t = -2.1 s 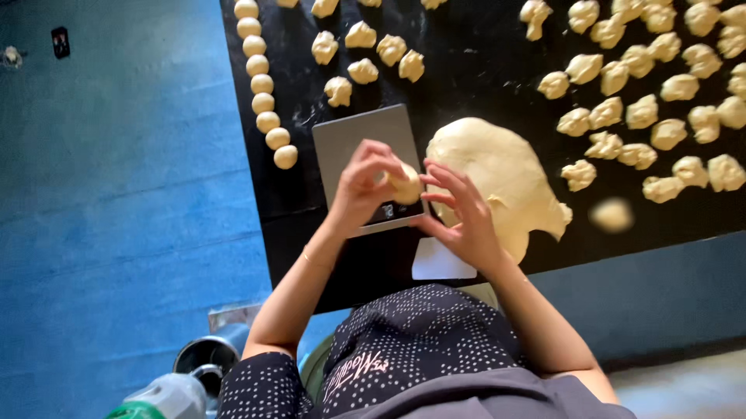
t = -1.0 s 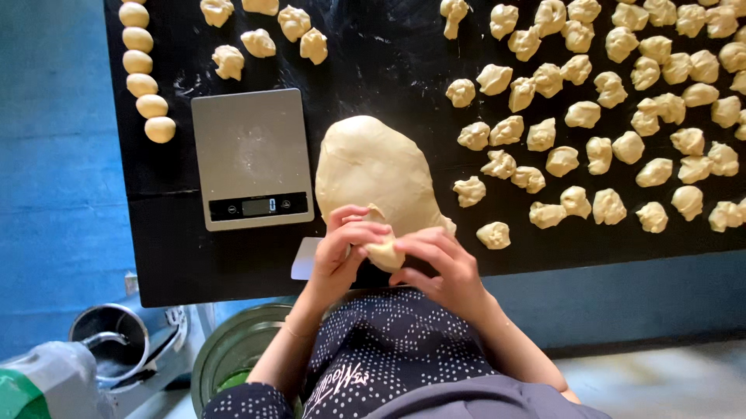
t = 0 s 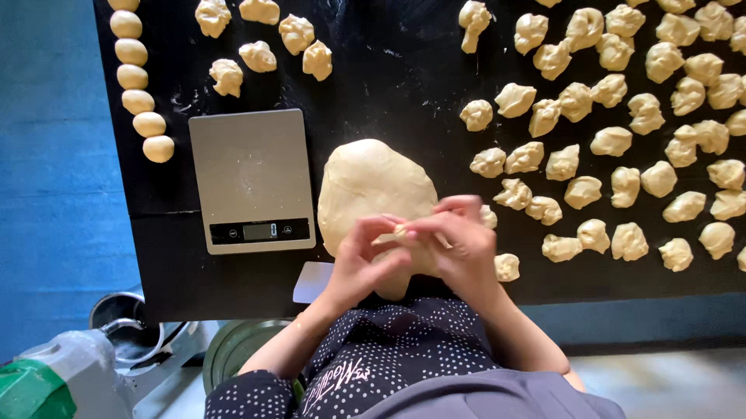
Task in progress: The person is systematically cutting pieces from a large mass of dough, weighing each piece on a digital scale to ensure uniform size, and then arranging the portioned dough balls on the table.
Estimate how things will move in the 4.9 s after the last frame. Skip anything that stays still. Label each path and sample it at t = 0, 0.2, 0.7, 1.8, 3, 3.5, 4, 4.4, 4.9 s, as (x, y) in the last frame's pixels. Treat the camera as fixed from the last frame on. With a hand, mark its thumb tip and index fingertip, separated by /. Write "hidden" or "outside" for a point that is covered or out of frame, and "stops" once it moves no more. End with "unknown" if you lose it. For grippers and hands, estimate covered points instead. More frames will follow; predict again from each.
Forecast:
white plastic dough scraper: (312, 283) (312, 283) (312, 283) (308, 302) (396, 317) (352, 279) (364, 294) (421, 278) (409, 297)
rough dough piece: hidden hidden hidden hidden (360, 304) (339, 300) (292, 300) (270, 210) (237, 218)
left hand: (416, 263)/(398, 226) (401, 237)/(393, 217) (351, 236)/(347, 217) (335, 325)/(299, 299) (360, 317)/(338, 296) (341, 313)/(314, 295) (313, 305)/(289, 293) (292, 230)/(277, 203) (208, 200)/(205, 171)
right hand: (411, 232)/(409, 228) (405, 251)/(398, 232) outside (327, 311)/(319, 269) (394, 317)/(407, 301) (365, 289)/(365, 277) (366, 297)/(365, 288) (419, 276)/(447, 271) (417, 292)/(441, 299)

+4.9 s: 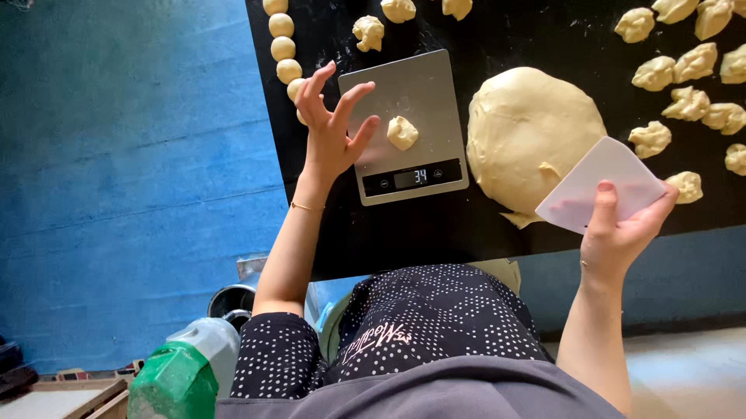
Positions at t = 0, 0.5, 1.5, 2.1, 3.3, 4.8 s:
white plastic dough scraper: (600, 189) (606, 191) (498, 221) (480, 217) (565, 237) (619, 228)
rough dough piece: (402, 133) (401, 132) (465, 214) (453, 207) (403, 122) (403, 122)
left hand: (377, 115)/(373, 87) (398, 143)/(400, 110) (464, 226)/(470, 211) (449, 212)/(459, 210) (473, 221)/(492, 212) (528, 186)/(547, 168)
right hand: (610, 183)/(641, 185) (613, 186)/(652, 189) (497, 232)/(505, 213) (487, 240)/(484, 220) (556, 237)/(573, 227) (612, 225)/(643, 220)

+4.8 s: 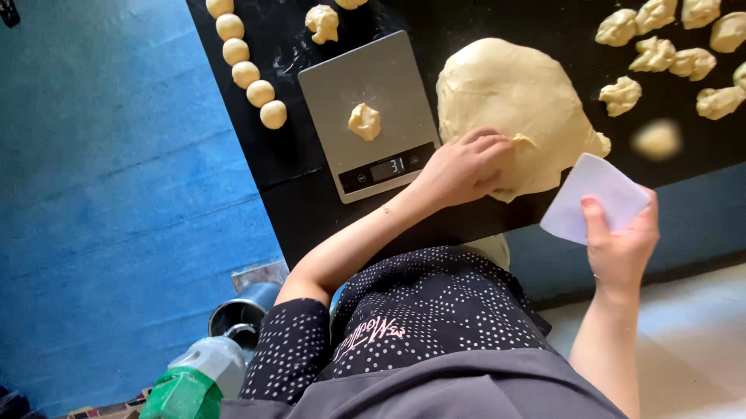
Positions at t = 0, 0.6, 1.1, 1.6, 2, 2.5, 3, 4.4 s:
white plastic dough scraper: (594, 201) (571, 198) (549, 213) (462, 201) (459, 204) (466, 203) (469, 214) (512, 201)
rough dough piece: (365, 121) (362, 127) (429, 175) (444, 204) (446, 208) (442, 209) (438, 210) (379, 141)
left hand: (498, 171)/(514, 151) (369, 148)/(362, 108) (429, 189)/(427, 161) (452, 216)/(445, 197) (448, 221)/(446, 205) (448, 231)/(440, 183) (421, 229)/(422, 207) (369, 149)/(371, 139)
right hand: (587, 199)/(617, 191) (569, 197)/(594, 185) (542, 214)/(564, 199) (467, 219)/(465, 198) (469, 220)/(467, 202) (473, 217)/(470, 201) (490, 232)/(481, 220) (508, 205)/(506, 183)

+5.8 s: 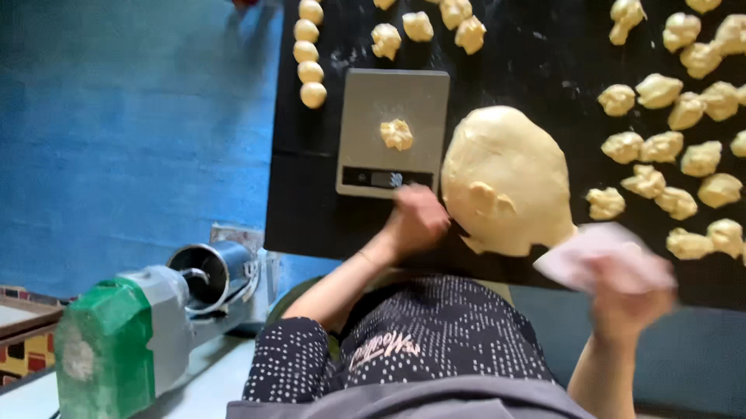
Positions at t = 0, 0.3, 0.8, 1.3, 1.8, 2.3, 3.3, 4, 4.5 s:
white plastic dough scraper: (592, 258) (672, 257) outside (745, 241) (524, 237) (498, 242) (442, 225) (530, 240) (530, 261)
rough dough piece: (396, 135) (405, 136) outside outside hidden hidden hidden hidden hidden
rough dough piece: hidden hidden hidden hidden hidden (484, 236) (437, 234) (390, 128) (394, 93)
left hand: (440, 208)/(447, 220) (408, 145)/(407, 118) (540, 5)/(565, 4) (583, 49)/outside (468, 209)/(462, 189) (490, 261)/(469, 235) (430, 242)/(433, 235) (396, 150)/(405, 146) (376, 117)/(390, 109)
right hand: (595, 260)/(606, 254) (680, 254)/(694, 248) outside (736, 235)/outside (529, 245)/(531, 226) (497, 228)/(503, 219) (459, 240)/(444, 222) (528, 241)/(557, 230) (529, 258)/(558, 254)

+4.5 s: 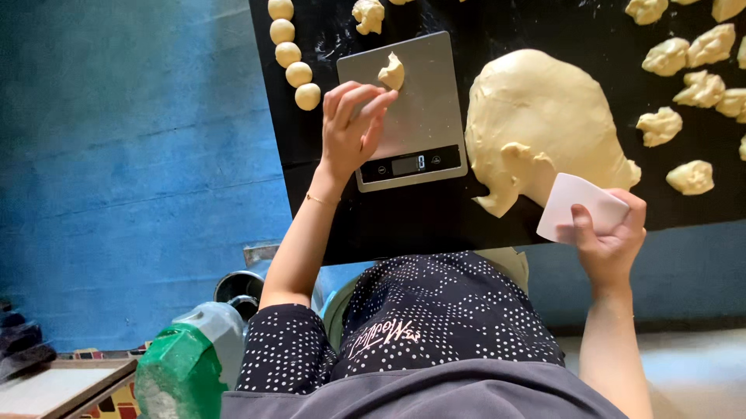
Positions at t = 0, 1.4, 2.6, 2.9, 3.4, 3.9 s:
white plastic dough scraper: (579, 211) (587, 216) (532, 216) (511, 223) (501, 204) (480, 209)
rough dough piece: (392, 72) (416, 130) (409, 128) stops
left hand: (379, 104)/(392, 91) (406, 128)/(419, 107) (422, 134)/(438, 126) (485, 225)/(484, 202) (483, 212)/(480, 201) (470, 215)/(472, 200)
right hand: (578, 207)/(610, 196) (588, 214)/(621, 206) (530, 220)/(547, 200) (512, 232)/(522, 213) (504, 221)/(510, 202) (486, 225)/(488, 205)

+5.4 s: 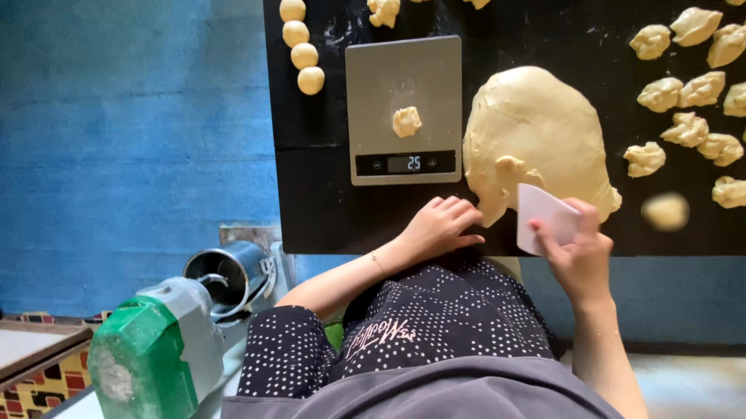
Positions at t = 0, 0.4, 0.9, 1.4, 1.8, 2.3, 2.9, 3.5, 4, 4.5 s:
white plastic dough scraper: (544, 220) (494, 221) (465, 211) (572, 209) (569, 202) (601, 191) (590, 206) (501, 225) (495, 227) (486, 234)
left hand: (484, 237)/(474, 222) (489, 229)/(473, 217) (473, 226)/(466, 220) (422, 150)/(426, 141) (418, 138)/(411, 86) (501, 225)/(505, 223) (476, 177)/(484, 182) (493, 223)/(479, 218) (484, 230)/(477, 232) (463, 233)/(459, 232)
right hand: (533, 227)/(561, 207) (508, 233)/(505, 220) (484, 228)/(475, 210) (558, 220)/(588, 183) (556, 211)/(596, 177) (589, 200)/(637, 165) (588, 211)/(621, 172) (517, 234)/(513, 217) (507, 237)/(506, 222) (493, 243)/(487, 221)

